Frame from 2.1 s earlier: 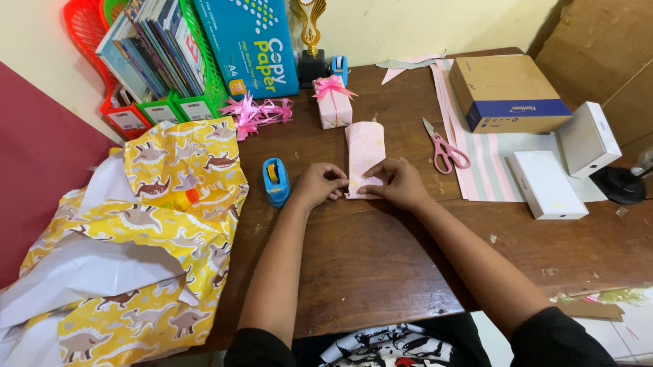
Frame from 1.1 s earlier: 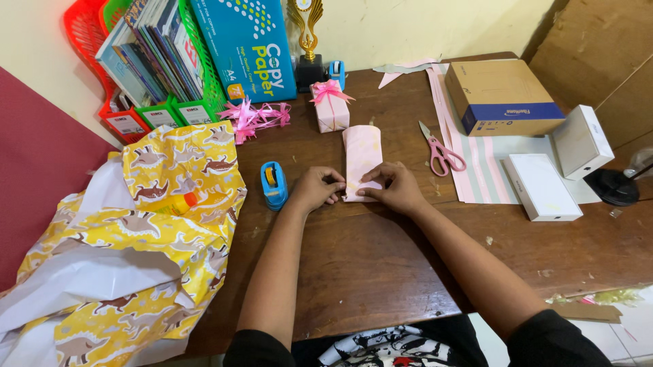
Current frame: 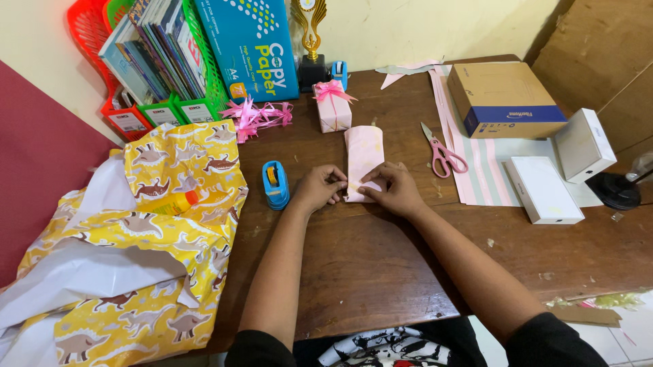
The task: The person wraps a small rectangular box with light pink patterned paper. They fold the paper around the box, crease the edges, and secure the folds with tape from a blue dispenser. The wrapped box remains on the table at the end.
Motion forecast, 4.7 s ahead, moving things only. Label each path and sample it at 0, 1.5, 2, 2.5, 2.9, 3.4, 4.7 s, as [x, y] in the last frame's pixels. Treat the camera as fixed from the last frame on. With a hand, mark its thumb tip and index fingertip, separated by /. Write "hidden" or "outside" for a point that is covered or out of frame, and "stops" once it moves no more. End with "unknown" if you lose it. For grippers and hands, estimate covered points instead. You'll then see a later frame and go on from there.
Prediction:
left hand: [346, 183]/[345, 182] [346, 184]/[344, 182] [349, 180]/[345, 183] [348, 182]/[338, 189] [298, 177]/[292, 178] [266, 185]/[263, 191] [273, 206]/[270, 216]
right hand: [362, 192]/[366, 183] [360, 193]/[366, 184] [361, 190]/[366, 183] [368, 185]/[364, 181] [331, 194]/[332, 180] [276, 201]/[274, 184] [273, 200]/[281, 184]

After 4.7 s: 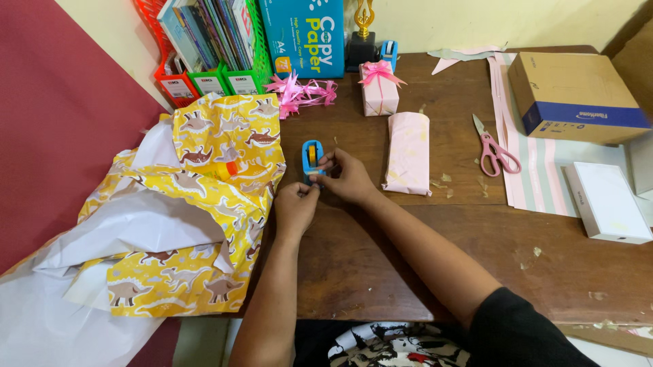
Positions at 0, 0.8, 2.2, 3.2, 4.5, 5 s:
piece of clear tape: [313, 181] [323, 181] [432, 170] [421, 177] hidden hidden
left hand: [316, 185]/[311, 195] [328, 190]/[322, 196] [431, 175]/[423, 176] [430, 191]/[409, 169] [425, 183]/[420, 183] [423, 189]/[423, 181]
right hand: [316, 179]/[325, 164] [326, 181]/[322, 162] [439, 163]/[433, 166] [428, 173]/[430, 173] stops

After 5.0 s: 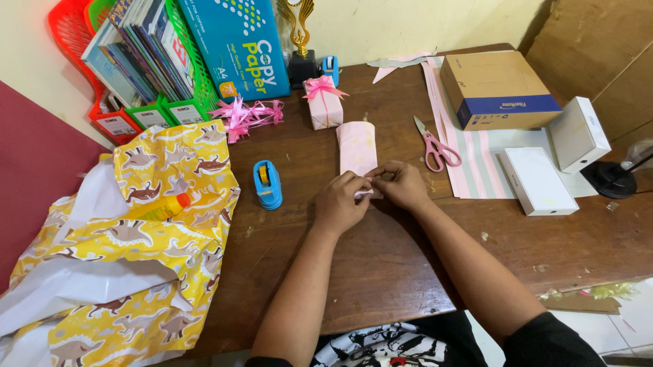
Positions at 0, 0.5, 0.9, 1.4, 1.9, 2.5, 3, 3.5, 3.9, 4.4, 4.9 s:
box wrapped in light pink patterned paper: [358, 158] [358, 159] [357, 158] [357, 158] [357, 159] [357, 158] [358, 154] [361, 145] [366, 144] [366, 137] [364, 145]
left hand: [370, 194]/[368, 187] [371, 198]/[362, 178] [370, 199]/[361, 182] [371, 193]/[365, 187] [368, 182]/[356, 174] [358, 166]/[349, 166] [343, 166]/[331, 161] [360, 175]/[342, 152] [364, 183]/[348, 158] [364, 178]/[354, 160] [363, 179]/[355, 162]
right hand: [371, 181]/[372, 176] [369, 180]/[375, 177] [371, 179]/[373, 176] [370, 179]/[373, 155] [374, 171]/[373, 156] [367, 181]/[372, 159] [378, 164]/[383, 150] [374, 170]/[378, 153] [368, 186]/[373, 157] [374, 182]/[374, 160] [372, 183]/[373, 164]

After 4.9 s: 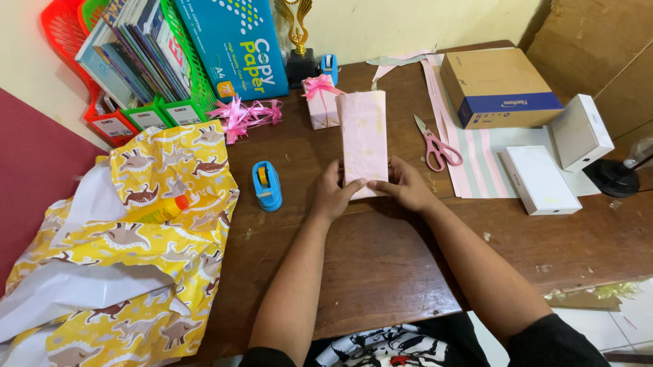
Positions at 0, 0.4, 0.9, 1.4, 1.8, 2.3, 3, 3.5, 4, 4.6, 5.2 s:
box wrapped in light pink patterned paper: [364, 145] [369, 142] [369, 142] [370, 143] [373, 146] [369, 145] [384, 161] [377, 217] [359, 187] [351, 182] [353, 179]
left hand: [364, 179]/[355, 162] [362, 178]/[360, 159] [369, 174]/[353, 168] [360, 166]/[354, 168] [367, 169]/[358, 167] [366, 172]/[355, 173] [351, 183]/[353, 160] [350, 176]/[333, 160] [345, 170]/[331, 154] [347, 187]/[346, 166] [345, 192]/[352, 172]
right hand: [373, 183]/[373, 164] [372, 177]/[377, 160] [376, 167]/[378, 165] [377, 164]/[375, 163] [380, 162]/[377, 162] [367, 183]/[376, 154] [423, 137]/[408, 137] [405, 163]/[381, 203] [369, 180]/[364, 166] [363, 200]/[364, 171] [365, 198]/[361, 186]

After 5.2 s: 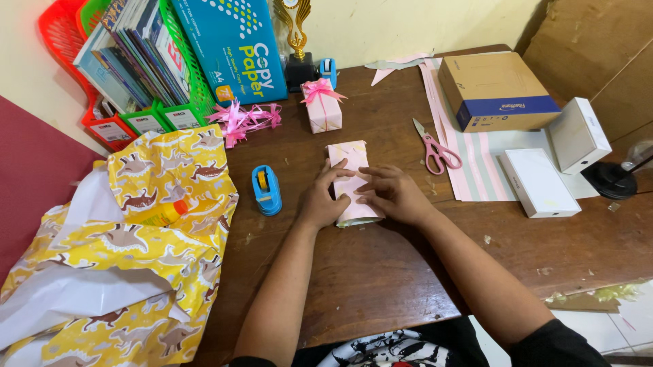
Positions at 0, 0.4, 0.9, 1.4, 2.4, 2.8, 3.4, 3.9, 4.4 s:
left hand: [345, 197]/[352, 177] [343, 199]/[348, 184] [349, 236]/[338, 218] [347, 221]/[345, 217] [342, 207]/[339, 212] [328, 187]/[328, 193] [332, 212]/[331, 207] [348, 227]/[333, 213] [344, 223]/[340, 218]
right hand: [364, 202]/[361, 191] [361, 203]/[360, 196] [362, 230]/[354, 209] [357, 225]/[358, 217] [357, 221]/[360, 217] [358, 223]/[361, 218] [355, 228]/[359, 214] [358, 221]/[352, 213] [358, 224]/[355, 217]

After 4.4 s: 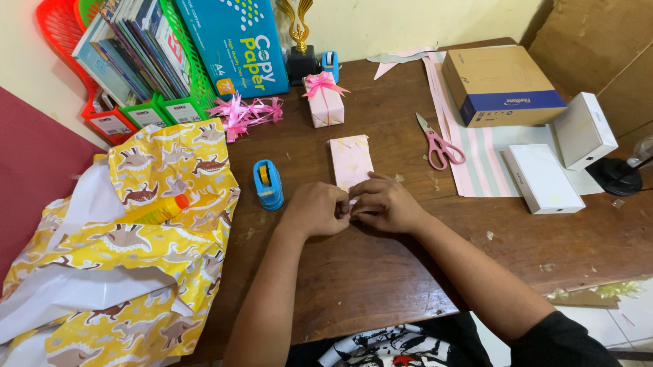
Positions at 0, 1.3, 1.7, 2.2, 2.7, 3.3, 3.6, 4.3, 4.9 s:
left hand: [346, 217]/[341, 213] [347, 193]/[336, 171] [352, 206]/[357, 175] stops
right hand: [360, 218]/[357, 212] [363, 191]/[363, 185] [362, 202]/[353, 188] [363, 200]/[353, 186] [374, 208]/[356, 183] [379, 210]/[357, 185] [368, 202]/[360, 184] stops

